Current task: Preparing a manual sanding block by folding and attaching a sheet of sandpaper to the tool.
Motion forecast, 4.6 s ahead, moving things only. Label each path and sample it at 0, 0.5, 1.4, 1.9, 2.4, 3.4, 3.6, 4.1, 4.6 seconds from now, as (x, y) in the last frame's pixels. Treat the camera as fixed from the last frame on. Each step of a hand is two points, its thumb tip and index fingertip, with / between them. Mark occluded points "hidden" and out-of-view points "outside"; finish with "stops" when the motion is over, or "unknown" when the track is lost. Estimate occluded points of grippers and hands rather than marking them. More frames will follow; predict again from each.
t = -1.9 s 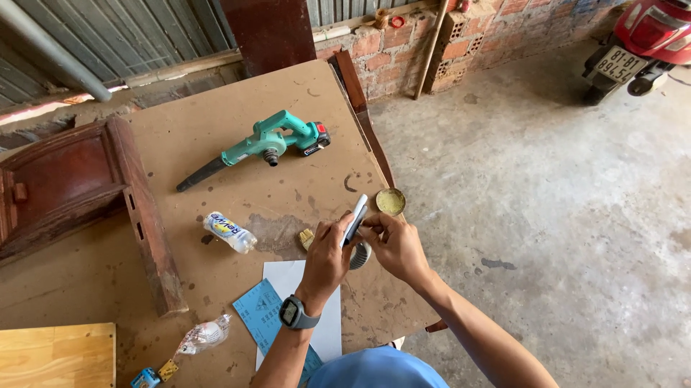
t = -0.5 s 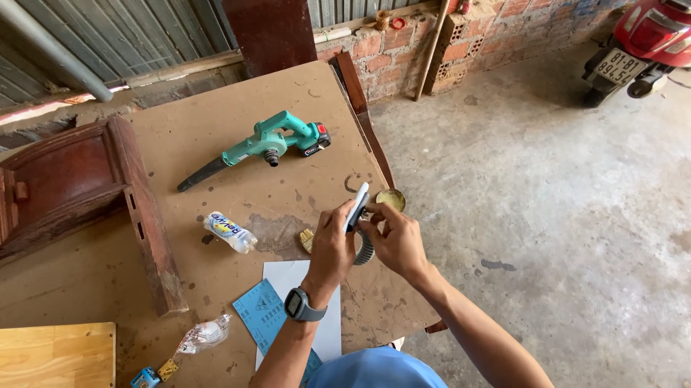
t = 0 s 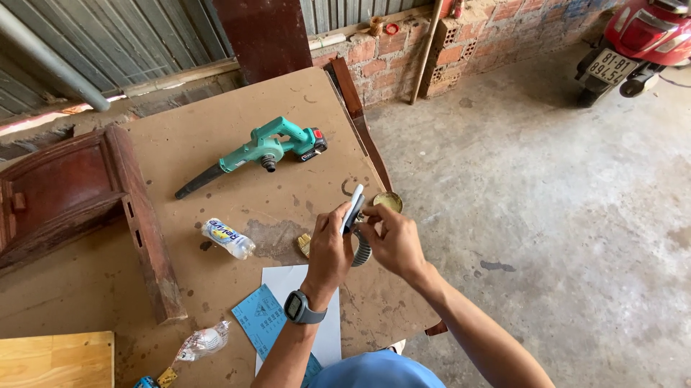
grey hand sanding block with sandpaper: (356, 221) (360, 219) (361, 220) (366, 226) (375, 228) (373, 208) (372, 198) (382, 207) (392, 209)
left hand: (353, 225)/(350, 203) (357, 223)/(356, 199) (359, 220)/(354, 199) (366, 220)/(358, 200) (376, 212)/(367, 194) (368, 215)/(369, 211) (366, 220)/(361, 219) (376, 228)/(371, 231) (384, 231)/(380, 239)
right hand: (363, 220)/(364, 212) (368, 205)/(368, 221) (366, 212)/(368, 209) (377, 216)/(374, 215) (381, 211)/(384, 200) (377, 152)/(372, 146) (388, 146)/(383, 141) (396, 153)/(396, 152) (404, 151)/(411, 160)

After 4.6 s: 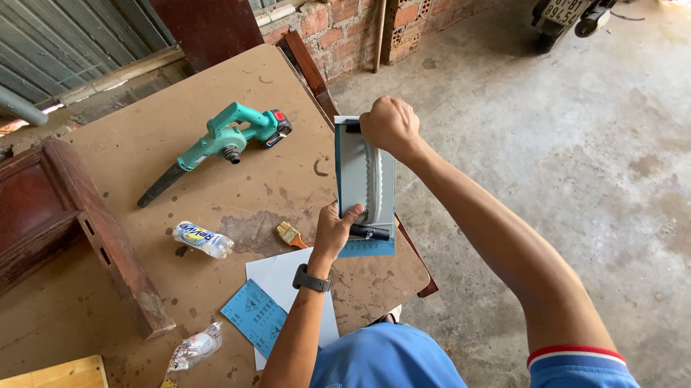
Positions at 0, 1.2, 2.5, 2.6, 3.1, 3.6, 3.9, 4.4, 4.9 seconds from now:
grey hand sanding block with sandpaper: (366, 181) (360, 187) (346, 234) (348, 237) stops
left hand: (361, 204)/(358, 213) (359, 208)/(356, 213) (346, 242)/(345, 245) (345, 245)/(344, 247) (361, 270)/(367, 260) (358, 267)/(352, 264) (361, 262)/(351, 262) (359, 259)/(354, 261) (364, 261)/(366, 258)
right hand: (369, 120)/(379, 128) (368, 139)/(369, 127) (368, 272)/(373, 264) (371, 272)/(377, 268) (375, 274)/(382, 273) (375, 268)/(383, 268) (374, 269)/(382, 269) (377, 268)/(384, 267) (373, 272)/(380, 272)

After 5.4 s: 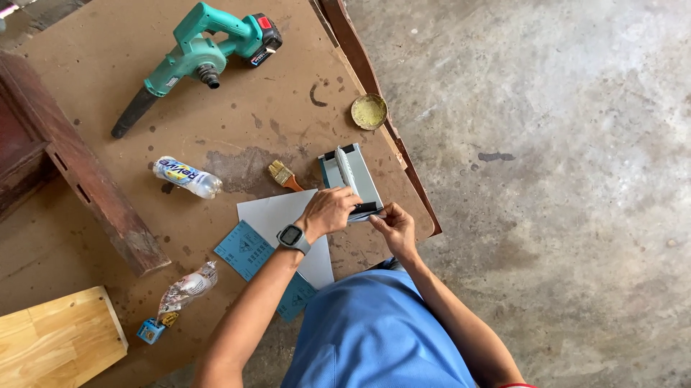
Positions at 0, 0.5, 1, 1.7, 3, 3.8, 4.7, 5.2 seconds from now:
left hand: (353, 206)/(357, 209) (355, 207)/(359, 206) (357, 201)/(350, 202) (358, 198)/(347, 207) (348, 219)/(344, 215) (348, 217)/(346, 209) (351, 221)/(345, 213) (344, 217)/(334, 210)
right hand: (370, 217)/(378, 218) (368, 216)/(376, 219) (368, 214)/(377, 218) (367, 216)/(376, 219) (369, 217)/(378, 216) (378, 214)/(385, 198) (382, 210)/(381, 211) (366, 202)/(371, 214)

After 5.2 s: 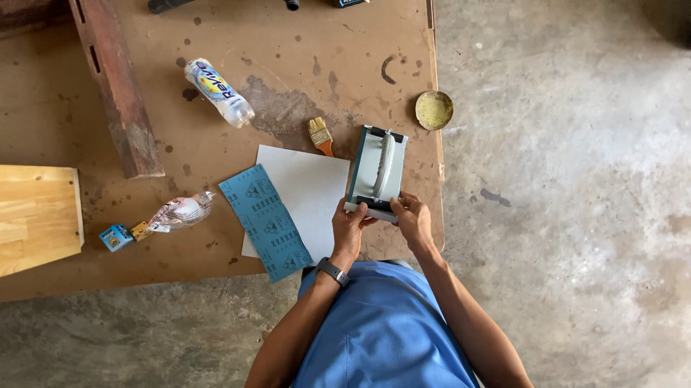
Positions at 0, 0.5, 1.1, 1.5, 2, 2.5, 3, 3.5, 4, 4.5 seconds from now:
grey hand sanding block with sandpaper: (378, 171) (374, 167) (374, 167) (373, 166) (372, 166) stops
left hand: (364, 203)/(355, 192) (355, 200)/(343, 188) (345, 200)/(332, 183) (346, 199)/(343, 192) (342, 198)/(336, 186) (338, 198)/(332, 193) (334, 199)/(332, 188) (332, 193)/(325, 179) stops
right hand: (392, 198)/(391, 211) (385, 194)/(384, 206) (382, 196)/(380, 207) (383, 196)/(381, 208) (378, 197)/(377, 209) (374, 198)/(375, 211) (369, 206)/(375, 211) (372, 201)/(355, 183) (379, 201)/(350, 187) (363, 203)/(368, 190)

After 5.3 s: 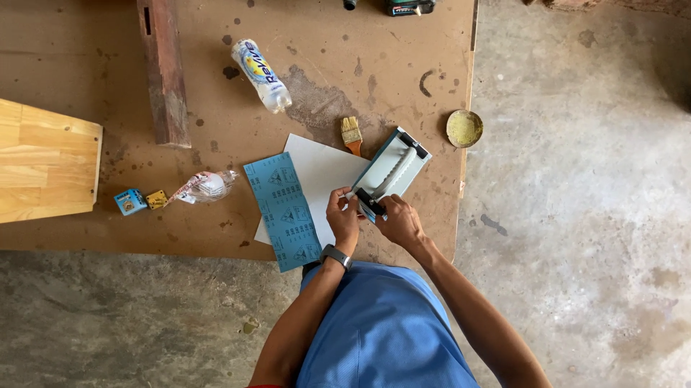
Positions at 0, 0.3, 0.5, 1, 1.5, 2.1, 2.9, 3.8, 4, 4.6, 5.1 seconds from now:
left hand: (353, 197)/(350, 189) (352, 197)/(350, 190) (349, 199)/(349, 191) (349, 201)/(347, 196) (347, 199)/(343, 195) (349, 202)/(341, 193) (357, 198)/(359, 199) (366, 199)/(357, 187) (369, 199)/(364, 185) (377, 206)/(380, 187) (376, 207)/(384, 191)
right hand: (377, 218)/(381, 206) (377, 218)/(380, 209) (378, 218)/(381, 210) (374, 221)/(379, 211) (374, 219)/(370, 202) (373, 218)/(370, 204) (368, 217)/(385, 208) (388, 218)/(405, 206) (385, 220)/(404, 210) (400, 220)/(418, 207) (399, 219)/(414, 206)

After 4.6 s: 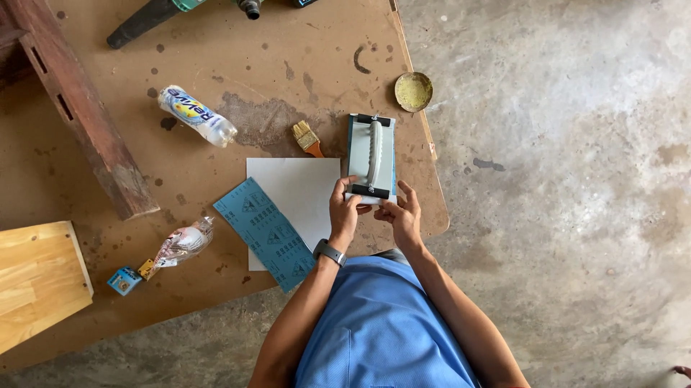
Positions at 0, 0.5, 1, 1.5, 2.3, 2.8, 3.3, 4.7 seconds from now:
grey hand sanding block with sandpaper: (371, 158) (372, 158) (373, 158) (372, 157) (372, 157) (373, 157) (373, 159) (395, 127)
left hand: (358, 197)/(354, 177) (358, 198)/(360, 180) (360, 196)/(361, 182) (361, 200)/(365, 183) (362, 201)/(363, 185) (369, 191)/(357, 174) (366, 193)/(356, 184) (377, 182)/(366, 167)
right hand: (386, 201)/(399, 182) (384, 202)/(394, 183) (387, 198)/(388, 185) (380, 194)/(380, 187) (381, 192)/(378, 187) (380, 193)/(377, 187) (386, 203)/(375, 191) (390, 198)/(388, 185)

